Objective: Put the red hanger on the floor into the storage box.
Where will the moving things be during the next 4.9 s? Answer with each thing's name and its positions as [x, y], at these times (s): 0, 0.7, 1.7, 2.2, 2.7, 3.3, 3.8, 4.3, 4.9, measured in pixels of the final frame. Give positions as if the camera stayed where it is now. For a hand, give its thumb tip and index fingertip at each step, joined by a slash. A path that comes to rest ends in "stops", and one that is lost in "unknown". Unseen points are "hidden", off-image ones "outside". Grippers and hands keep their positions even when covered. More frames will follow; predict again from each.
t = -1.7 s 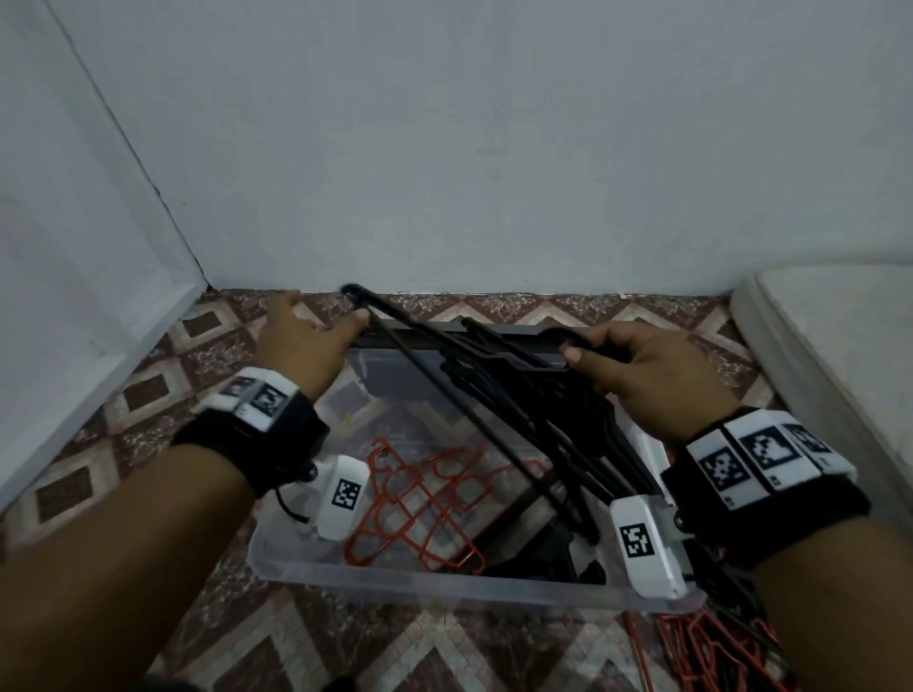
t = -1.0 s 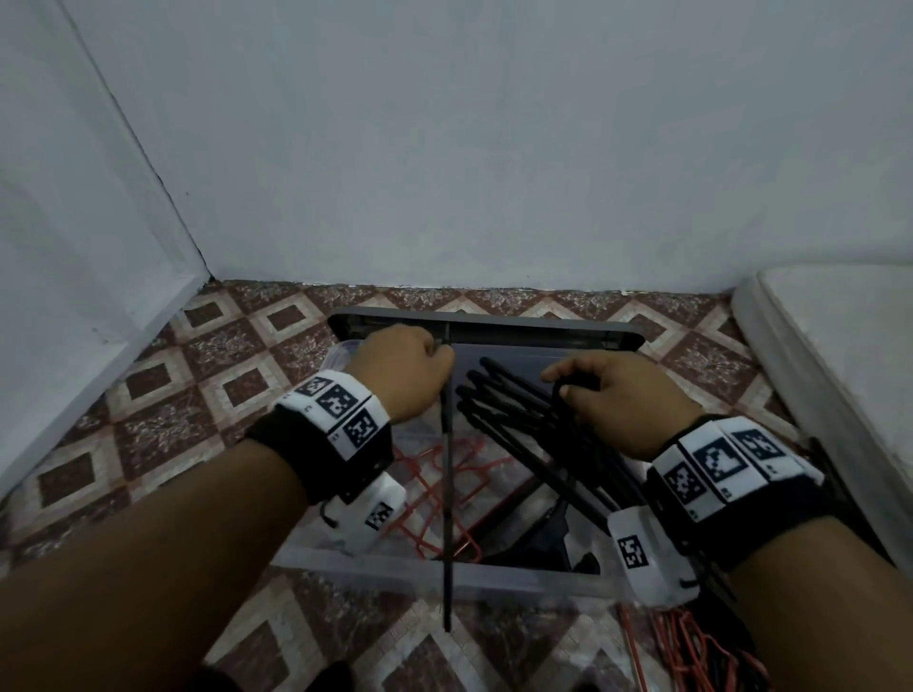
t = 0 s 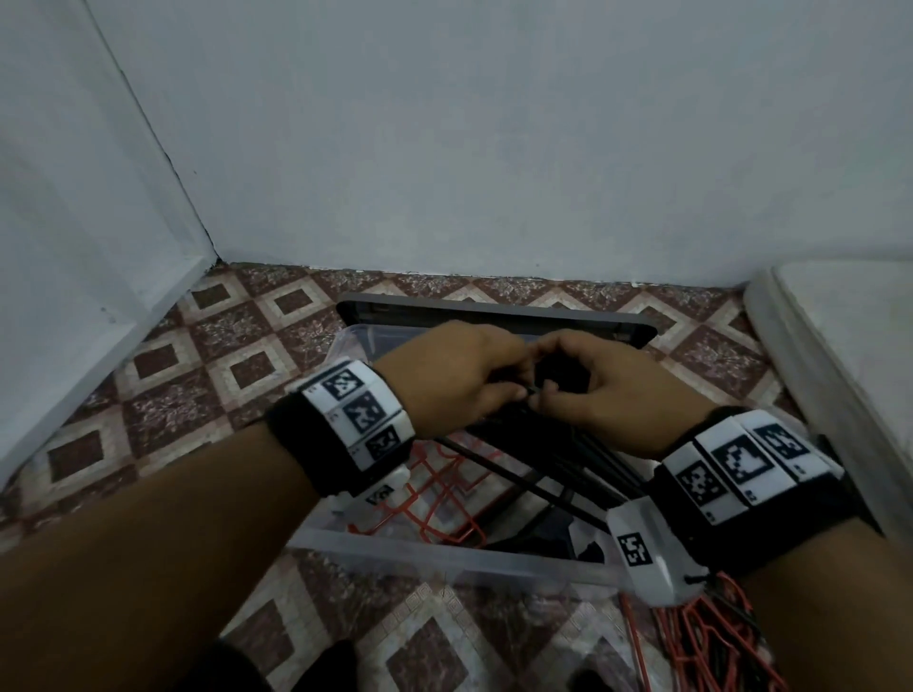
bunch of black hangers: [556, 449] [566, 432] [556, 353] [544, 299] [515, 302] [498, 309] [476, 323] [511, 374] [496, 387]
left hand: [523, 386]/[525, 378] [494, 424]/[503, 397] [476, 349]/[479, 306] [521, 302]/[526, 336] [482, 294]/[491, 302] [473, 291]/[480, 303] [457, 302]/[464, 317] [463, 366]/[439, 368] [445, 399]/[429, 409]
right hand: [531, 397]/[520, 363] [577, 374]/[547, 326] [601, 377]/[600, 350] [556, 350]/[570, 329] [528, 358]/[535, 337] [624, 284]/[632, 311] [586, 363]/[565, 312] [554, 371]/[547, 364] [541, 446]/[521, 444]

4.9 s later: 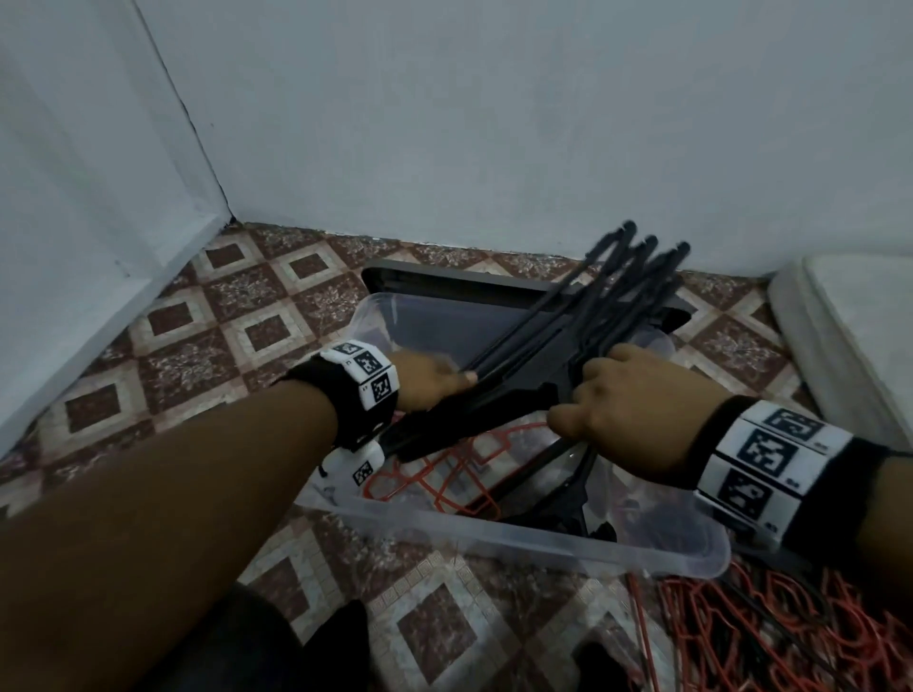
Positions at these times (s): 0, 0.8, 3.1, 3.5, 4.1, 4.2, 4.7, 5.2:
bunch of black hangers: [535, 364] [545, 265] hidden hidden [545, 478] stops
red hanger: [442, 471] [442, 471] [459, 391] [461, 390] [479, 351] [494, 327] [551, 295] [580, 334]
pair of red hangers: [453, 441] [453, 441] [453, 441] [453, 441] [453, 441] [453, 441] [453, 441] [473, 428]
left hand: [479, 373]/[458, 382] [452, 273]/[447, 266] [446, 361]/[449, 364] [450, 360]/[451, 359] [467, 327]/[462, 331] [476, 297]/[473, 307] [465, 346]/[460, 354] [464, 473]/[448, 455]
right hand: [584, 426]/[563, 423] [561, 346]/[546, 336] unknown

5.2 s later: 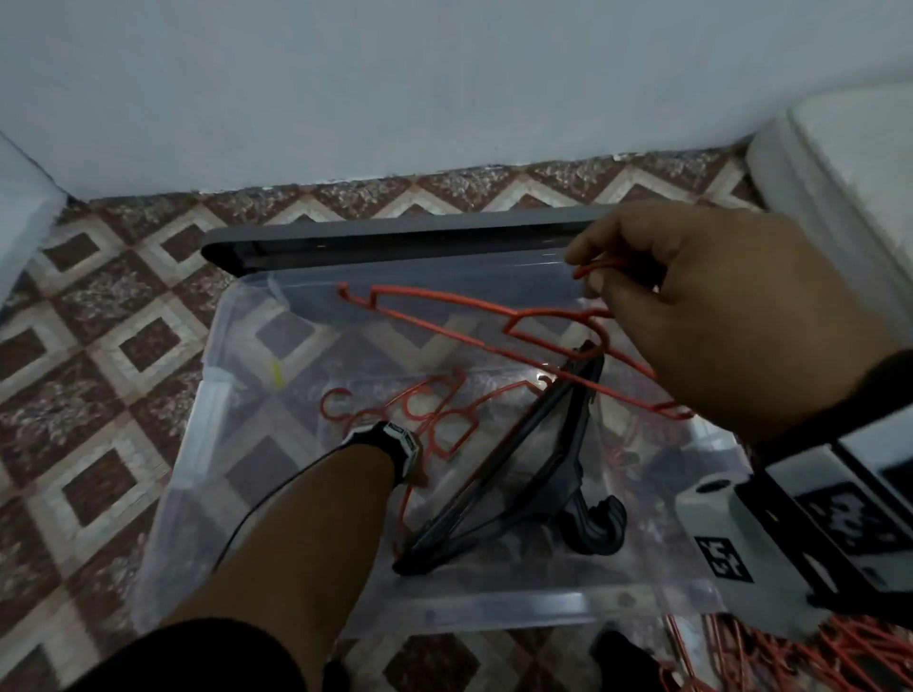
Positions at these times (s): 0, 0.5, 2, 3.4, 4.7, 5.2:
red hanger: [528, 340] [528, 355] [518, 360] [446, 343] [386, 432] [375, 441]
pair of red hangers: [428, 417] [409, 446] [386, 427] hidden [386, 439] [376, 448]
left hand: [426, 478]/[404, 454] [383, 471]/[372, 461] [363, 439]/[366, 421] [447, 413]/[401, 391] [341, 468]/[334, 433] [353, 398]/[325, 405]
right hand: [602, 270]/[567, 259] [590, 285]/[560, 276] [557, 296]/[518, 287] [460, 307]/[451, 311] [598, 319]/[584, 297] outside/[843, 189]

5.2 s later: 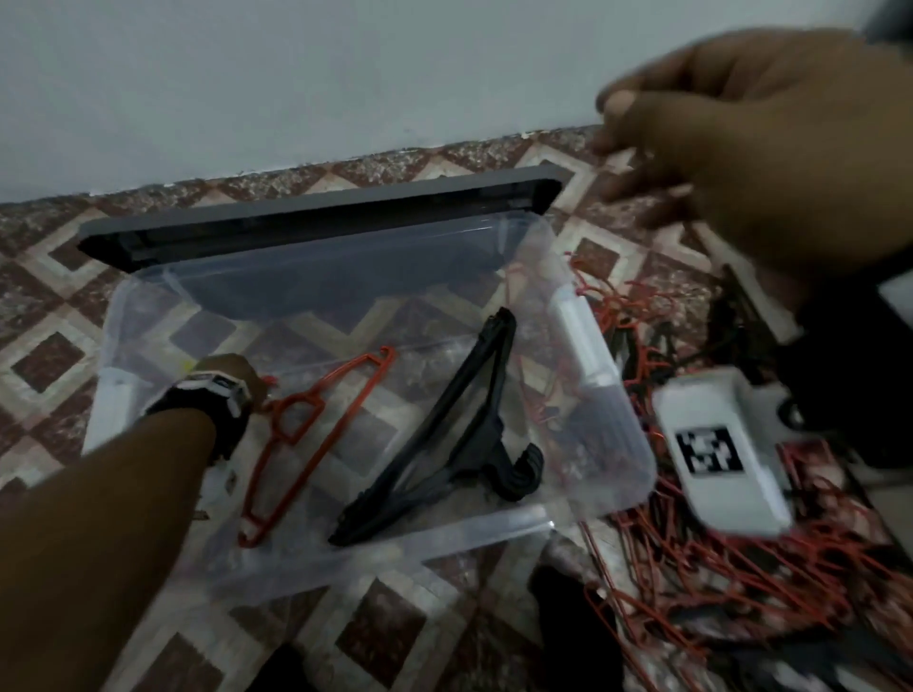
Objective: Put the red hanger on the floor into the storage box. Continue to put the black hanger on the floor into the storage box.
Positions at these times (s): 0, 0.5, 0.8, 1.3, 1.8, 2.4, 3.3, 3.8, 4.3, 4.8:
red hanger: [307, 428] [376, 409] [426, 396] stops
pair of red hangers: [307, 434] [309, 406] [310, 390] stops
bunch of red hangers: hidden [820, 536] [820, 536] [820, 536] [820, 536] [757, 523] [766, 521] outside outside outside
dark gray hanger: hidden [894, 665] [894, 665] [891, 654] outside outside stops
left hand: [274, 385]/[245, 396] [728, 508]/[676, 501] [698, 601]/[683, 582] [618, 624]/[606, 594] [698, 507]/[688, 496] [654, 504]/[668, 461] [680, 526]/[673, 488] [827, 456]/[825, 411] unknown
right hand: [614, 95]/[596, 128] outside outside outside/[795, 635] [839, 639]/[882, 608] [761, 558]/[777, 503] [769, 542]/[790, 506] outside unknown

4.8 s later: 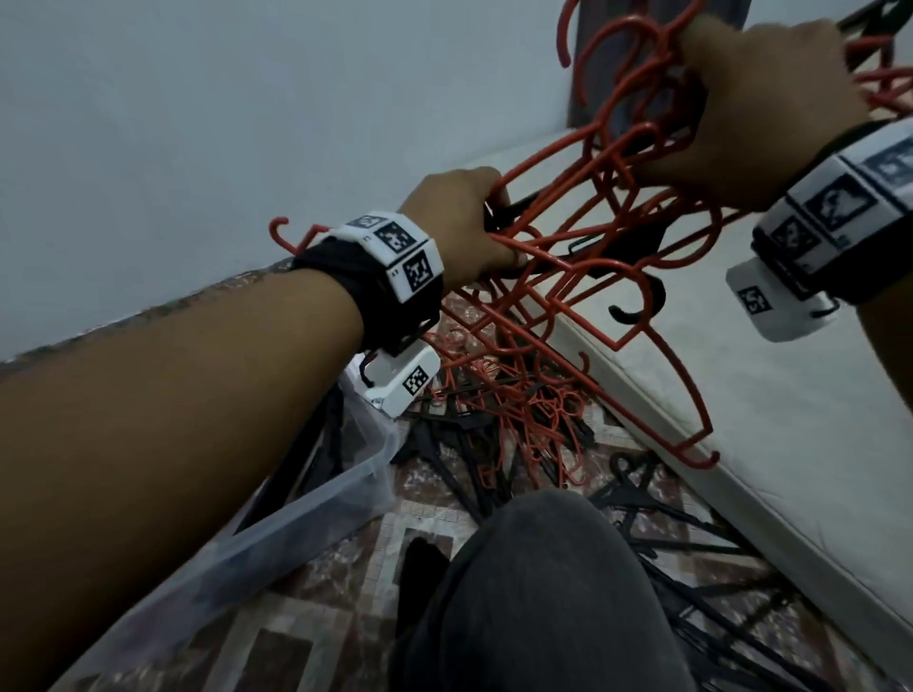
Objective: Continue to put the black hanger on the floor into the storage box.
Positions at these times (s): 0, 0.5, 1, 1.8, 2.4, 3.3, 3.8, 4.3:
bunch of red hangers: [583, 320] [597, 291] [363, 229] [89, 460] [82, 474] [127, 367] [141, 380] [30, 423]

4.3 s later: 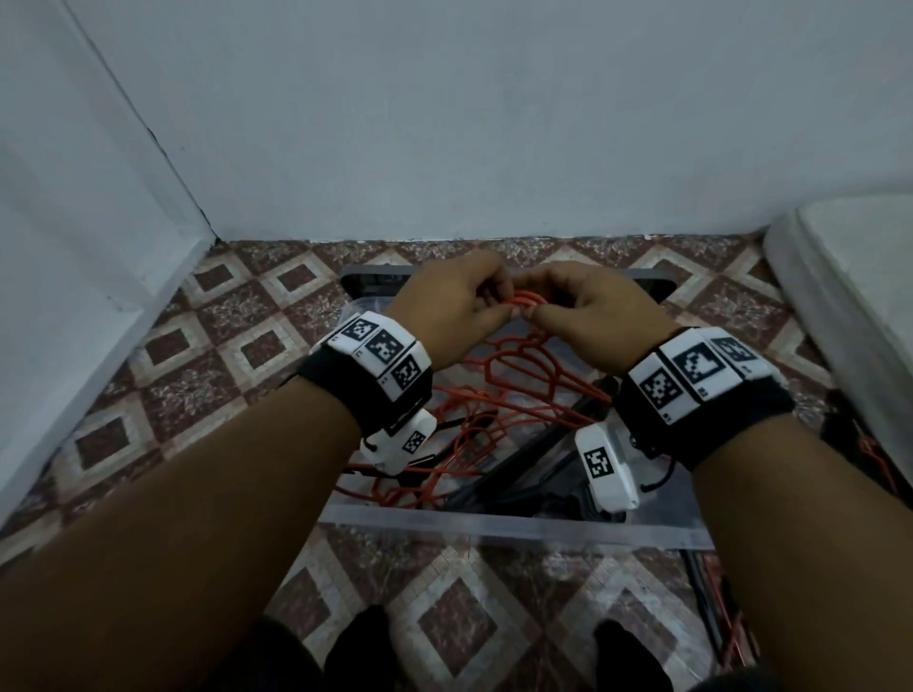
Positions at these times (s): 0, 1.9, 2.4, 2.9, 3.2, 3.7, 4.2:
bunch of red hangers: [521, 371] [535, 374] [550, 395] [550, 396] [557, 381] [569, 377] [559, 368]
red hanger: hidden hidden [429, 450] [442, 454] [441, 441] [443, 384] [475, 359]
left hand: [517, 308]/[505, 297] [515, 323]/[516, 321] [470, 366]/[455, 374] [379, 490]/[380, 489] [390, 450]/[387, 447] [398, 339]/[397, 335] [424, 326]/[416, 310]
right hand: [526, 307]/[507, 287] [559, 291]/[545, 292] [542, 320]/[529, 287] [542, 324]/[536, 302] [550, 315]/[545, 296] [572, 305]/[564, 297] [545, 297]/[538, 300]

